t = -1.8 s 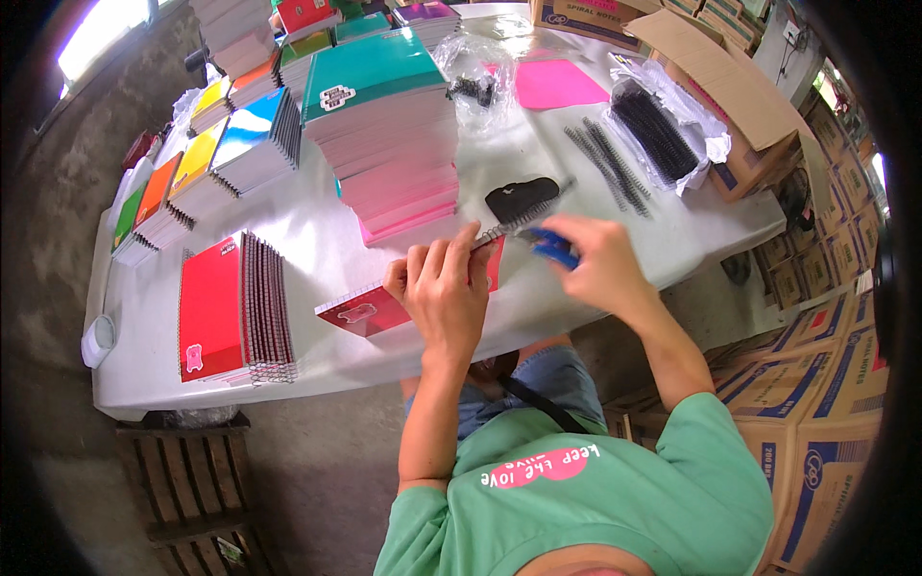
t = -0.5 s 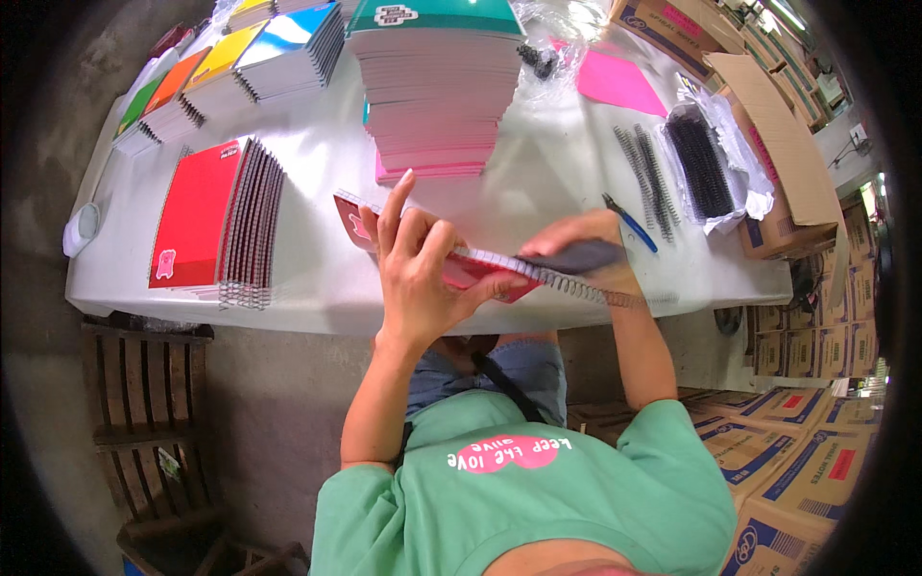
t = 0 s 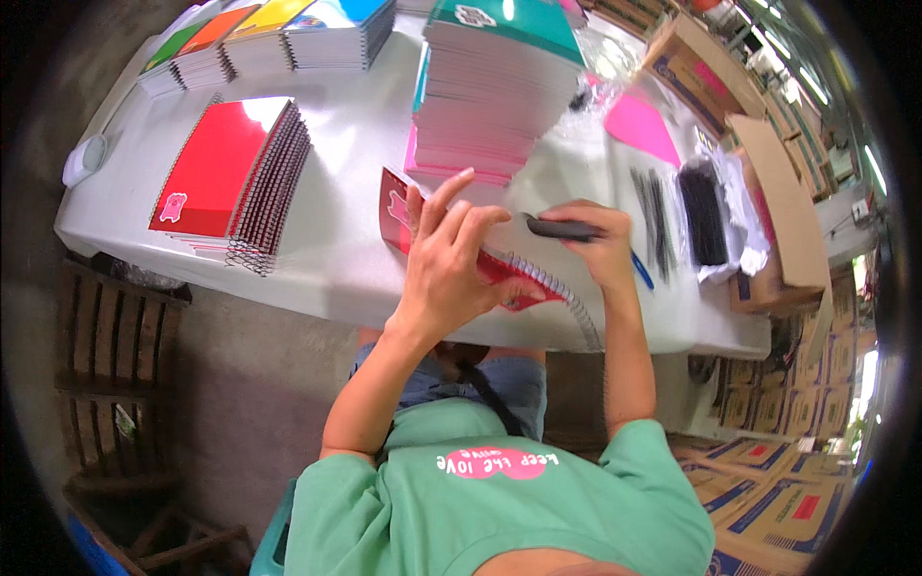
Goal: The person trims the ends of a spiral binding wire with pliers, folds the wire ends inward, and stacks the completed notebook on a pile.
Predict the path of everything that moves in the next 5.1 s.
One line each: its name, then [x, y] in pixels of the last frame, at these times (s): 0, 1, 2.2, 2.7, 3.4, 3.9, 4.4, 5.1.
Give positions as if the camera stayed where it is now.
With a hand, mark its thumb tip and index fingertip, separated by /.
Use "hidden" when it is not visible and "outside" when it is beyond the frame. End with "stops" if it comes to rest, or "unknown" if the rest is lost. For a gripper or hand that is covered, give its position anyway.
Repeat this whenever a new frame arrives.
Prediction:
red notebook: [483, 264] [498, 273] [509, 267] [514, 262] [511, 260] [511, 264] [501, 272] [476, 206]
blue-handled pliers: [638, 268] [638, 268] [638, 268] [638, 268] [638, 268] [638, 268] [638, 268] [617, 250]
black rubber pad: [563, 229] [531, 240] [489, 175] [514, 189] [531, 169] [499, 190] [484, 202] [554, 228]
black spiral wire: [559, 288] [555, 272] [537, 241] [530, 245] [530, 240] [529, 247] [504, 263] [485, 190]
left hand: [530, 285]/[499, 225] [502, 264]/[442, 213] [489, 238]/[415, 180] [488, 239]/[420, 176] [477, 218]/[427, 169] [442, 192]/[442, 179] [439, 199]/[434, 183] [421, 225]/[415, 201]
right hand: [554, 251]/[549, 236] [528, 241]/[519, 216] [503, 204]/[491, 180] [507, 209]/[486, 183] [504, 190]/[493, 166] [504, 206]/[492, 179] [514, 213]/[497, 193] [615, 268]/[631, 243]

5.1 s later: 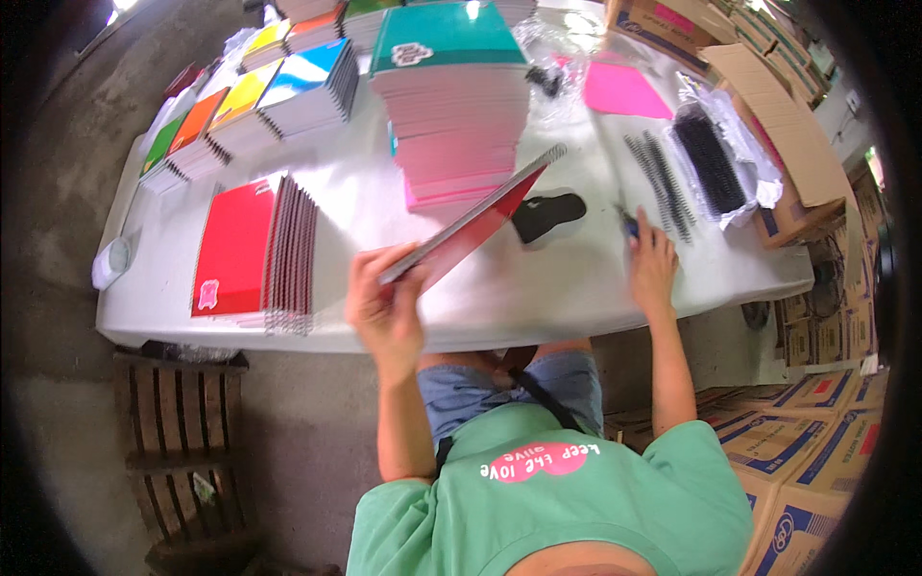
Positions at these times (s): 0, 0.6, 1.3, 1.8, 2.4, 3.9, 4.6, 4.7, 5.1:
red notebook: [468, 230] [483, 232] [435, 247] [444, 359] [245, 215] [255, 242] [238, 242] stops
teal notebook: [447, 36] [447, 36] [447, 36] [447, 36] [447, 36] [447, 36] [457, 38] [458, 38] [497, 22]
blue-handled pliers: [630, 225] [519, 304] [620, 260] [639, 233] stops
black spiral wire: [473, 213] [485, 209] [423, 209] [468, 304] [354, 190] [313, 239] [275, 239] stops
left hand: [425, 261]/[412, 242] [461, 264]/[453, 235] [358, 290]/[321, 265] [385, 363]/[356, 338] outside [199, 299]/[208, 276] [380, 62]/[375, 58] [397, 66]/[375, 51] [399, 75]/[376, 61]
right hand: [633, 243]/[643, 213] [509, 330]/[498, 285] [610, 277]/[612, 244] [557, 315]/[625, 237] [303, 122]/[296, 122] [290, 153]/[283, 159] [493, 14]/[508, 44] [478, 30]/[505, 53] [527, 16]/[549, 15]

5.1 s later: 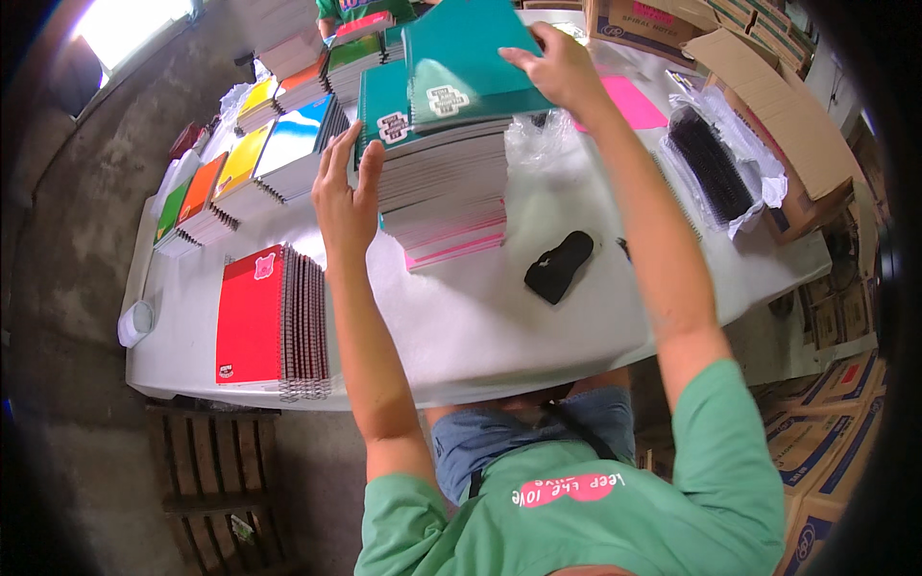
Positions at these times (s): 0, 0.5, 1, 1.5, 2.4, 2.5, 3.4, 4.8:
teal notebook: [473, 60] [486, 313] [491, 374] [499, 358] [470, 334] [473, 331] [475, 323] [476, 323]
black spiral wire: hidden hidden hidden hidden [652, 169] [657, 168] [698, 164] [607, 312]
left hand: [377, 144]/[355, 128] [425, 349]/[402, 319] [467, 382]/[458, 361] [543, 365]/[539, 333] [516, 343]/[521, 330] [522, 341]/[522, 329] [530, 326]/[517, 302] [544, 322]/[521, 307]
right hand: [499, 52]/[522, 45] [545, 353]/[574, 293] [543, 375]/[538, 352] [560, 380]/[534, 338] [653, 186]/[652, 164] [665, 177]/[660, 162] [683, 124]/[694, 113] [591, 325]/[580, 308]

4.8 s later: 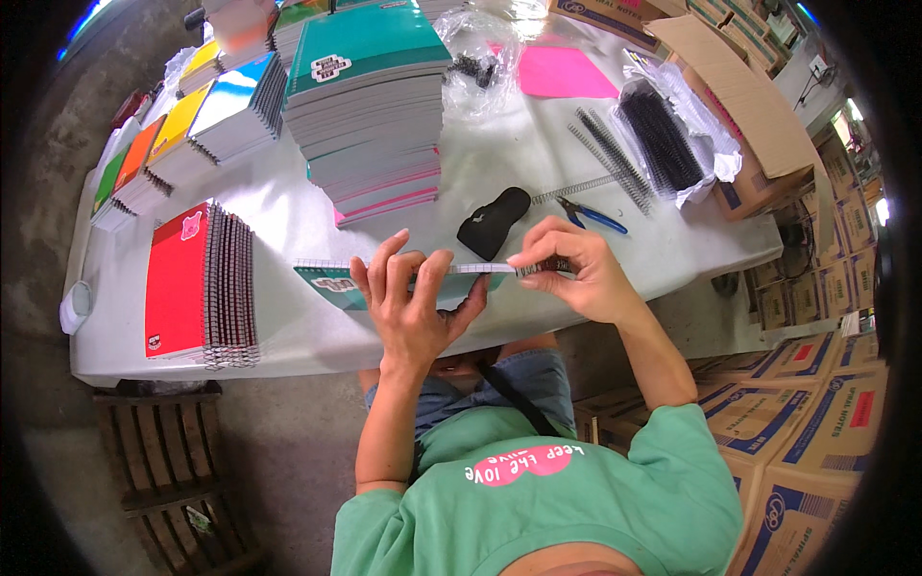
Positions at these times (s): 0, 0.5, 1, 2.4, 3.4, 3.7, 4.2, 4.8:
teal notebook: [403, 282] [404, 284] [404, 296] [426, 295] [449, 288] [454, 290] [465, 303] [407, 257]
black rubber pad: [493, 222] [493, 222] [494, 224] [508, 217] [433, 238] [442, 208] [346, 287] [374, 266]
black spiral wire: [545, 266] [552, 267] [527, 330] [493, 299] [477, 271] [458, 273] [467, 290] [404, 222]
left hand: [476, 279]/[450, 261] [479, 280]/[450, 267] [466, 319]/[437, 300] [452, 302]/[376, 250] [434, 281]/[352, 247] [424, 284]/[324, 246] [421, 294]/[332, 243] [321, 284]/[318, 284]
right hand: [527, 280]/[514, 262] [538, 268]/[530, 259] [525, 232]/[501, 218] [497, 235]/[478, 223] [453, 241]/[424, 236] [440, 227]/[412, 210] [385, 261]/[340, 259] [579, 248]/[603, 208]

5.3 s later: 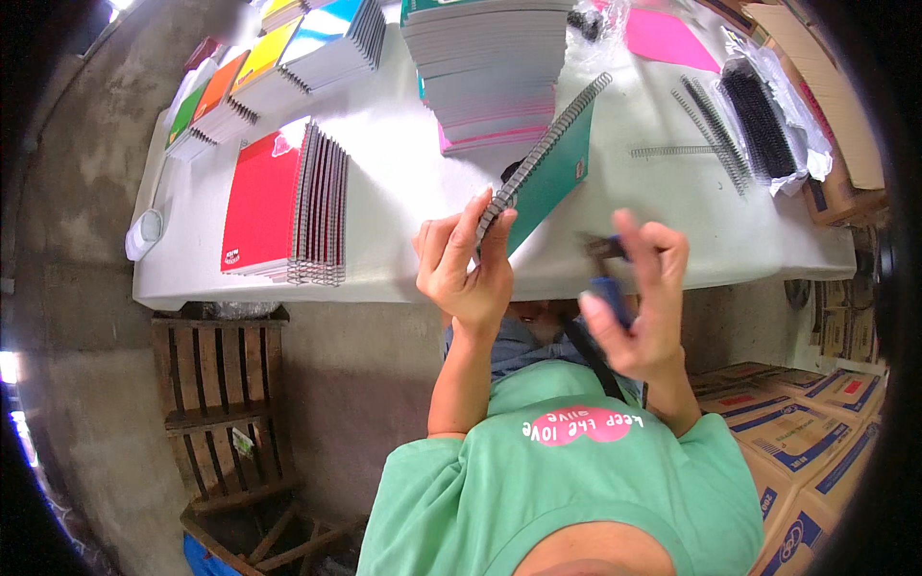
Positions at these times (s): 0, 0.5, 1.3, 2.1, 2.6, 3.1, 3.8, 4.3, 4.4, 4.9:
teal notebook: [545, 180] [561, 167] [403, 204] [273, 201] [271, 194] [260, 192] stops
teal notebook: [475, 4] [475, 4] [475, 4] [475, 4] [475, 4] [475, 4] [475, 36] [455, 228] [465, 234] [488, 221]
blue-handled pliers: [608, 271] [572, 258] [645, 202] [658, 214] stops
black spiral wire: [540, 151] [559, 145] [386, 163] [234, 214] [231, 203] [209, 202] hidden hidden hidden hidden
black spiral wire: [674, 150] [674, 150] [674, 150] [674, 150] [674, 150] [674, 150] [674, 150] [674, 150] [681, 151] [647, 175]
left hand: [501, 211]/[481, 190] [503, 226]/[505, 190] [294, 301]/[245, 292] [220, 261]/[221, 244] [210, 275]/[228, 237] [180, 353]/[172, 342] [345, 114]/[329, 91] [462, 223]/[481, 200] [483, 226]/[507, 206] [537, 210]/[548, 182]
right hand: [591, 300]/[617, 212] [572, 290]/[569, 226] [622, 198]/[650, 143] [290, 126]/[295, 116] [294, 101]/[293, 111] outside [562, 111]/[605, 78] [650, 161]/[647, 135] [643, 163]/[635, 143] [638, 182]/[615, 158]

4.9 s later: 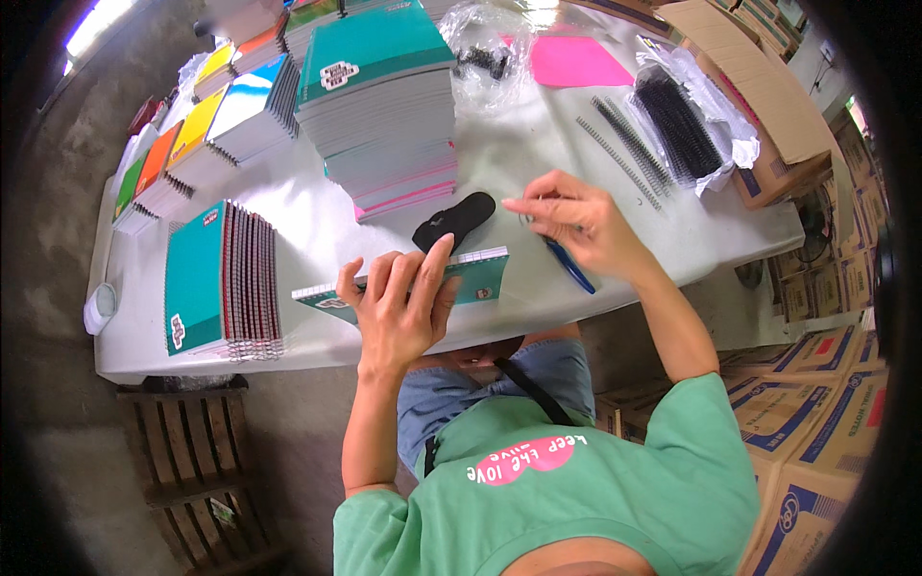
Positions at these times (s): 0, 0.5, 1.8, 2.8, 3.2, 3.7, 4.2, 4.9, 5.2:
teal notebook: [403, 285] [403, 289] [409, 292] [415, 287] [403, 291] [403, 282] [398, 291] [431, 293] [440, 288]
black rubber pad: [454, 222] [454, 222] [454, 222] [454, 222] [504, 168] [562, 220] [508, 260] [443, 239] [458, 205]
black spiral wire: [540, 220] [538, 245] [555, 254] [566, 279] [551, 286] [534, 272] [542, 271] [509, 266] [492, 266]
left hand: [442, 271]/[447, 244] [464, 272]/[452, 249] [499, 269]/[441, 271] [505, 284]/[451, 269] [492, 283]/[443, 278] [499, 278]/[441, 282] [496, 282]/[421, 235] [456, 281]/[383, 265] [448, 276]/[364, 254]
right hand: [539, 225]/[510, 208] [528, 258]/[510, 242] [541, 274]/[531, 253] [525, 234]/[499, 218] [523, 210]/[500, 187] [530, 251]/[523, 242] [496, 238]/[481, 230] [480, 222]/[444, 211] [455, 228]/[425, 220]

